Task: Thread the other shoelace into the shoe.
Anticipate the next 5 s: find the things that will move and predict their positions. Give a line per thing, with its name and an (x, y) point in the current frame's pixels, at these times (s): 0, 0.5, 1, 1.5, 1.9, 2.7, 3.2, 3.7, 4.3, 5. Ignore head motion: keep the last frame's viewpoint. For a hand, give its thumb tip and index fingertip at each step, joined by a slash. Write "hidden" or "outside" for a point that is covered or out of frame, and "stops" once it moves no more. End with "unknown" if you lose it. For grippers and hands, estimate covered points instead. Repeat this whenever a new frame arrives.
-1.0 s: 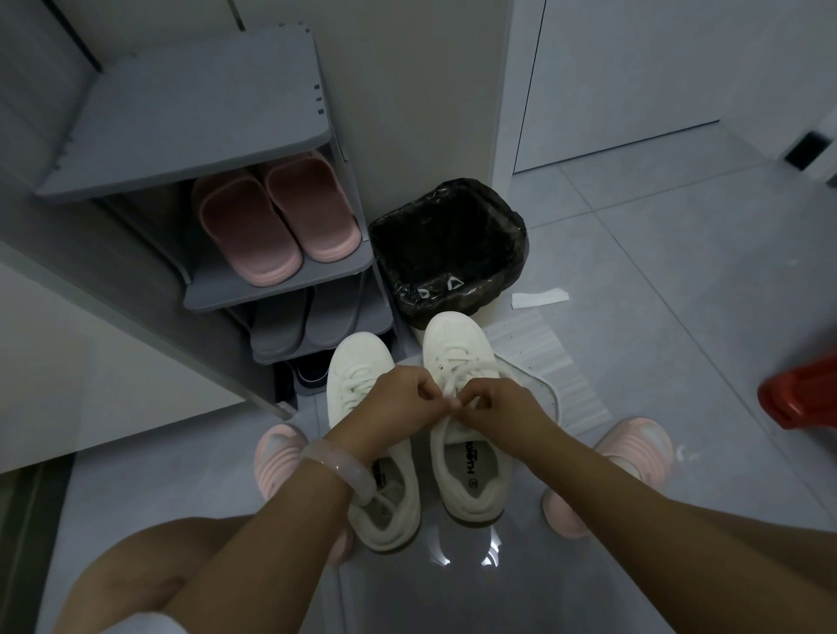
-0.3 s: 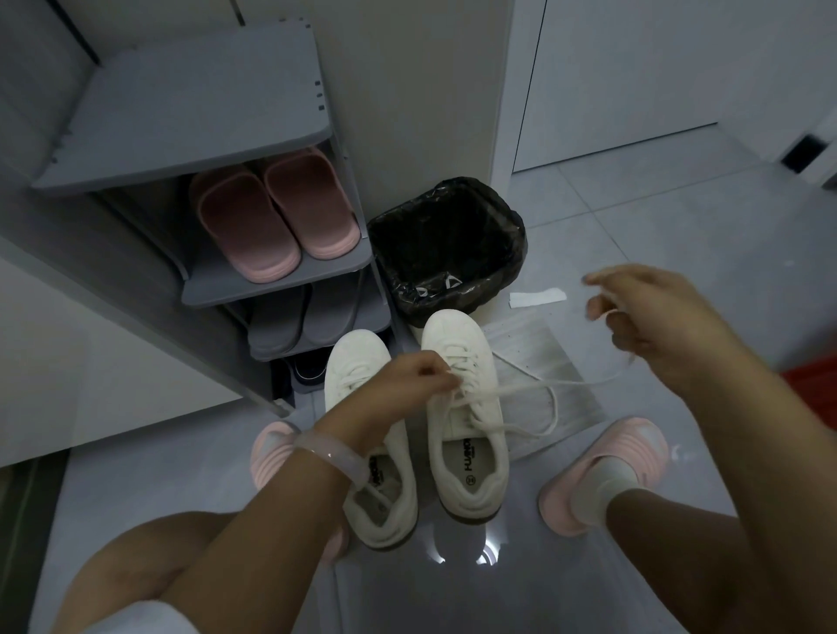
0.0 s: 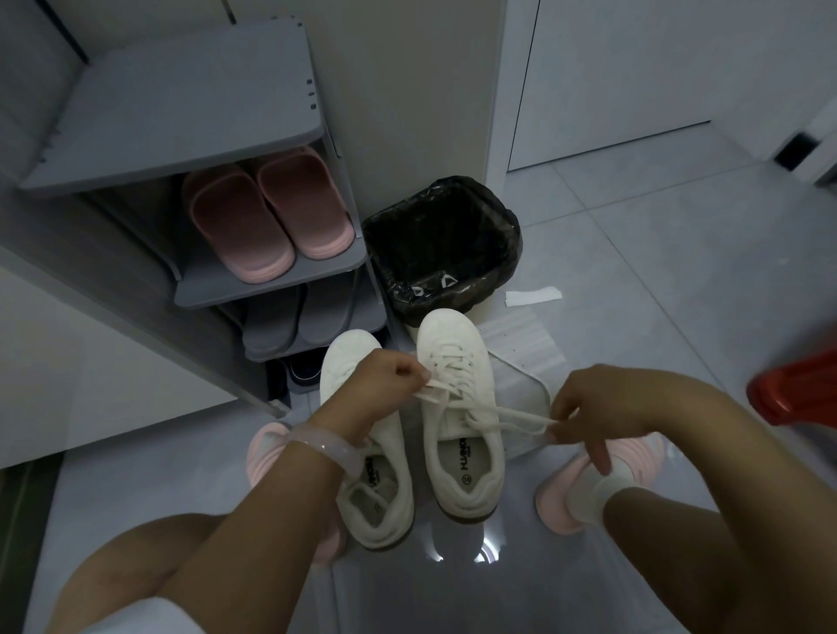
white shoelace: (479, 407) (460, 405) (460, 400) (473, 407) (474, 407) (463, 396) (456, 412) (460, 426) stops
left hand: (428, 371)/(429, 382) (459, 410)/(429, 387) (449, 413)/(428, 392) (446, 415)/(428, 394) (447, 414)/(430, 397) (392, 384)/(393, 388) (426, 377)/(430, 382) (444, 393)/(439, 391) (436, 371)/(438, 379) (440, 365)/(443, 354)
right hand: (540, 431)/(561, 443) (471, 411)/(483, 401) (472, 397)/(482, 385) (508, 409)/(532, 416) (512, 417)/(523, 413) (481, 325)/(479, 341) (451, 463)/(447, 475) (470, 384)/(477, 386) (474, 369)/(477, 375) (477, 367)/(473, 366)

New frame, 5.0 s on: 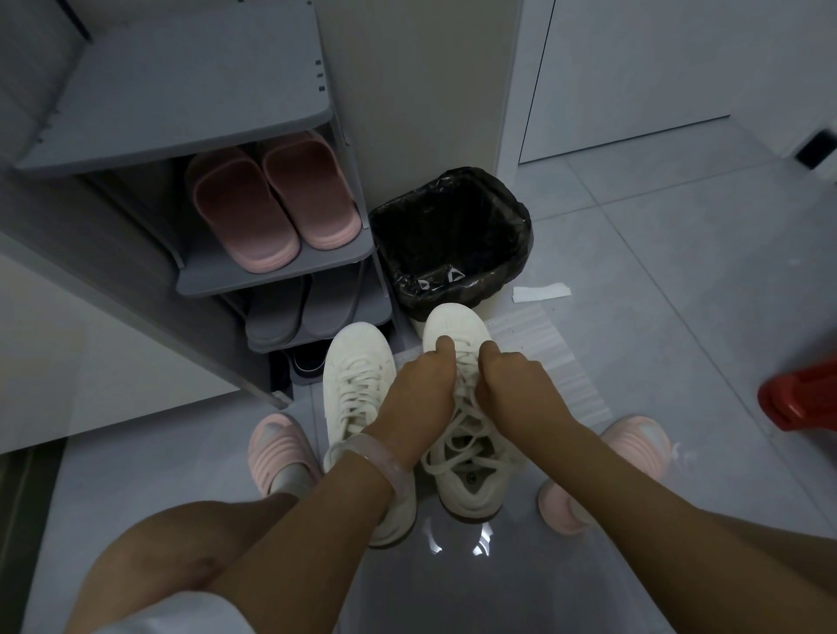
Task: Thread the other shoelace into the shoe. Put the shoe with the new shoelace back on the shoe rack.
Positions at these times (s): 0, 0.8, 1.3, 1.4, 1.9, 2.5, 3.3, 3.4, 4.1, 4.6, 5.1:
white sneaker: (467, 413) (465, 411) (465, 412) (464, 412) (465, 411) (466, 413) (464, 414) (464, 414) (465, 416) (451, 420) (394, 123)
white sneaker: (358, 412) (358, 412) (358, 412) (358, 412) (358, 412) (358, 412) (358, 412) (358, 412) (374, 424) (388, 418) (296, 207)
white shoelace: (466, 425) (465, 425) (465, 421) (465, 422) (465, 420) (466, 425) (466, 422) (466, 407) (465, 410) (455, 407) (411, 73)
left hand: (446, 362)/(450, 351) (442, 355)/(443, 354) (442, 360)/(440, 362) (443, 357)/(442, 358) (431, 345)/(436, 345) (450, 341)/(444, 341) (454, 443)/(447, 445) (460, 437)/(460, 439) (357, 452)/(343, 405) (358, 430)/(335, 391) (30, 32)/outside
right hand: (484, 365)/(479, 364) (480, 364)/(480, 364) (476, 361)/(481, 367) (473, 360)/(477, 365) (481, 348)/(479, 347) (468, 343)/(468, 340) (476, 442)/(499, 457) (475, 434)/(486, 447) (467, 441)/(488, 380) (462, 453)/(468, 376) (421, 97)/outside

